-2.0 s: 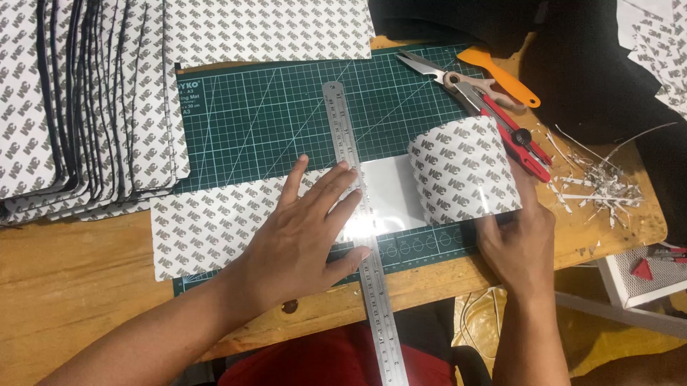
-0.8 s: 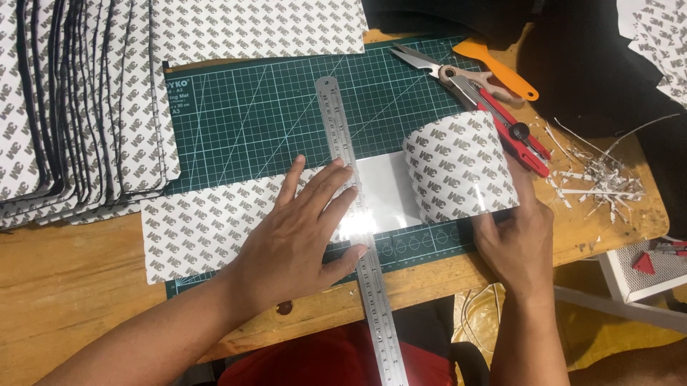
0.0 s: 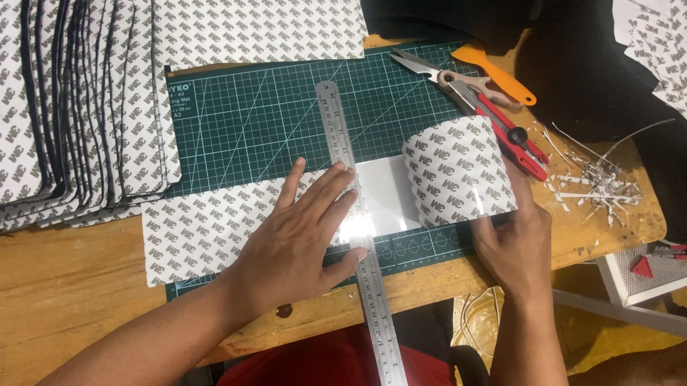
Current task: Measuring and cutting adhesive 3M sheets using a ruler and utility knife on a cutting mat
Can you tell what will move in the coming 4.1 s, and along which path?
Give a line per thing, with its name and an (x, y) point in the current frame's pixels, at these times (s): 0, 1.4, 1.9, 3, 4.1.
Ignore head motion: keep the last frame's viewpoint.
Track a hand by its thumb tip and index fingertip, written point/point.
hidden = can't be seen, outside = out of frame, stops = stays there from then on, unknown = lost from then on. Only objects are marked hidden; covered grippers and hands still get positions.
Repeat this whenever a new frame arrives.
right hand: (479, 204)/(498, 158) (480, 207)/(496, 161) (479, 206)/(497, 163) (482, 204)/(499, 157) (508, 230)/(513, 163)

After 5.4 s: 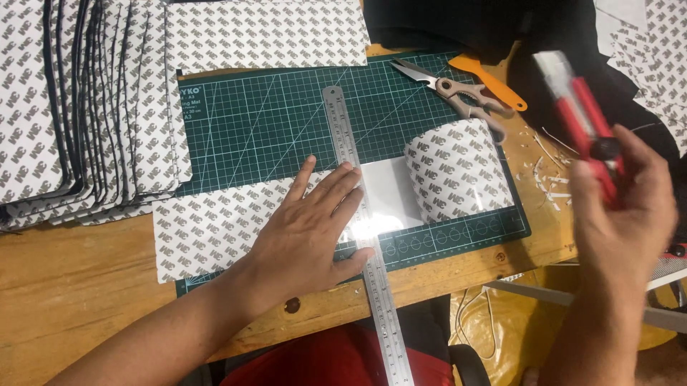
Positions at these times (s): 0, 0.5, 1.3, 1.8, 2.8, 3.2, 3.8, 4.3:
red utility knife: (585, 127) (501, 249) (383, 208) (381, 207) (374, 200) (376, 199) (376, 200) (379, 213)
right hand: (584, 163)/(618, 131) (511, 312)/(553, 254) (386, 258)/(398, 211) (382, 255)/(393, 208) (374, 253)/(381, 206) (376, 255)/(381, 208) (371, 260)/(382, 214) (380, 277)/(387, 229)

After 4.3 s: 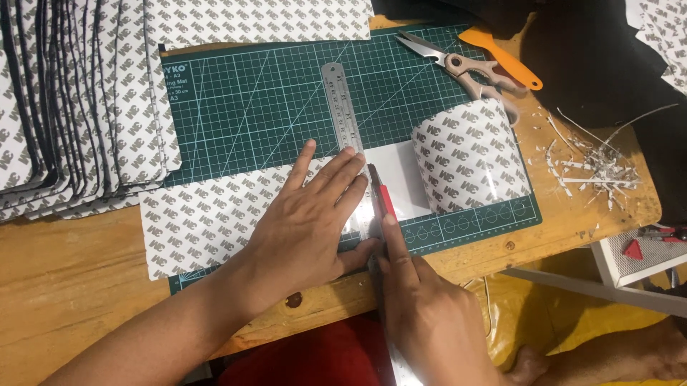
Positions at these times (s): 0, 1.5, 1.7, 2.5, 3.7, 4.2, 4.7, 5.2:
red utility knife: (385, 204) (423, 315) (446, 283) (544, 148) stops
steel ruler: (368, 222) (374, 237) (372, 234) (366, 235) (366, 229) (367, 228) (368, 223) (368, 219)
left hand: (382, 243)/(368, 175) (381, 247)/(365, 177) (379, 248)/(364, 177) (368, 244)/(357, 180) (369, 239)/(358, 175) (369, 234)/(358, 170) stops
right hand: (384, 268)/(391, 218) (440, 354)/(454, 299) unknown

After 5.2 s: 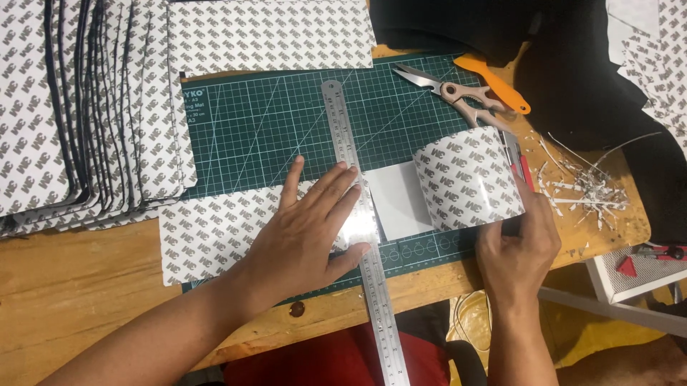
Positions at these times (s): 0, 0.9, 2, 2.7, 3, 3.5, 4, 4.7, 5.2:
red utility knife: (522, 173) (522, 173) (522, 173) (522, 173) (522, 173) (522, 173) (522, 173) (529, 190) (514, 267)
right hand: (501, 205)/(514, 174) (491, 213)/(509, 182) (483, 215)/(509, 186) (485, 214)/(510, 186) (485, 215)/(511, 186) (488, 219)/(514, 188) (540, 232)/(562, 200) (520, 223)/(546, 194) (495, 330)/(545, 265)

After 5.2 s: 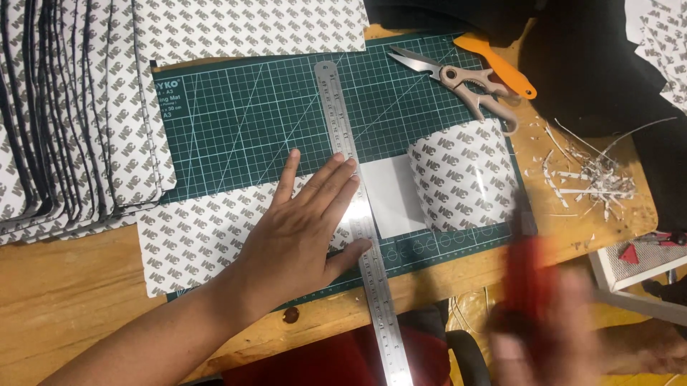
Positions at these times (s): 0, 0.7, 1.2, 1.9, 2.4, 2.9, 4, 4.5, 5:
red utility knife: (528, 281) (381, 208) (378, 204) (373, 200) (375, 212) (482, 243) (538, 170) stops
steel ruler: (365, 227) (361, 223) (361, 221) (360, 221) (361, 221) (361, 227) (359, 226) (370, 220) (505, 184)
left hand: (374, 245)/(358, 175) (371, 244)/(357, 178) (371, 244)/(357, 177) (371, 243)/(357, 177) (373, 244)/(358, 179) (371, 245)/(355, 178) (367, 245)/(351, 182) (364, 235)/(341, 163) (358, 228)/(344, 175)
right hand: (500, 333)/(554, 264) (384, 269)/(401, 211) (381, 266)/(395, 206) (374, 266)/(383, 207) (379, 281)/(386, 222) (471, 303)/(518, 241) (479, 294)/(486, 293) (421, 344)/(430, 278) (629, 333)/(621, 266)

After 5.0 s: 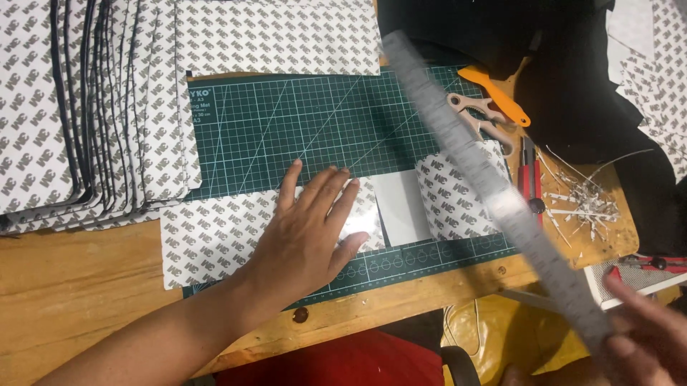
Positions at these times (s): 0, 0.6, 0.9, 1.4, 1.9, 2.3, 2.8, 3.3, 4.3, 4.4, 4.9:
steel ruler: (500, 202) (511, 123) (494, 116) stops
roll of 3M adhesive tape: (462, 195) (462, 195) (462, 195) (464, 192) (472, 190) (472, 189) (471, 189) (467, 189) (439, 196) stops
strip of 3M adhesive sheet: (252, 232) (252, 232) (252, 232) (243, 229) (283, 244) (280, 245) (278, 246) (283, 258) (279, 266) (279, 266) (270, 268)
left hand: (367, 235)/(356, 185) (364, 234)/(353, 184) (363, 232)/(353, 179) (363, 205)/(354, 169) (372, 191)/(375, 177) (368, 187)/(372, 188) (368, 189)/(368, 189) (366, 192)/(359, 187) (356, 191)/(358, 183) (355, 190)/(358, 182) (348, 190)/(350, 186)
right hand: (614, 344)/(606, 282) (535, 228)/(538, 188) (518, 244)/(535, 184) (486, 241)/(514, 185) (498, 234)/(515, 183) (501, 220)/(514, 180) (499, 219)/(513, 180) (493, 220)/(520, 179) (461, 210)/(481, 170) (461, 212)/(479, 171) (468, 211)/(485, 170)

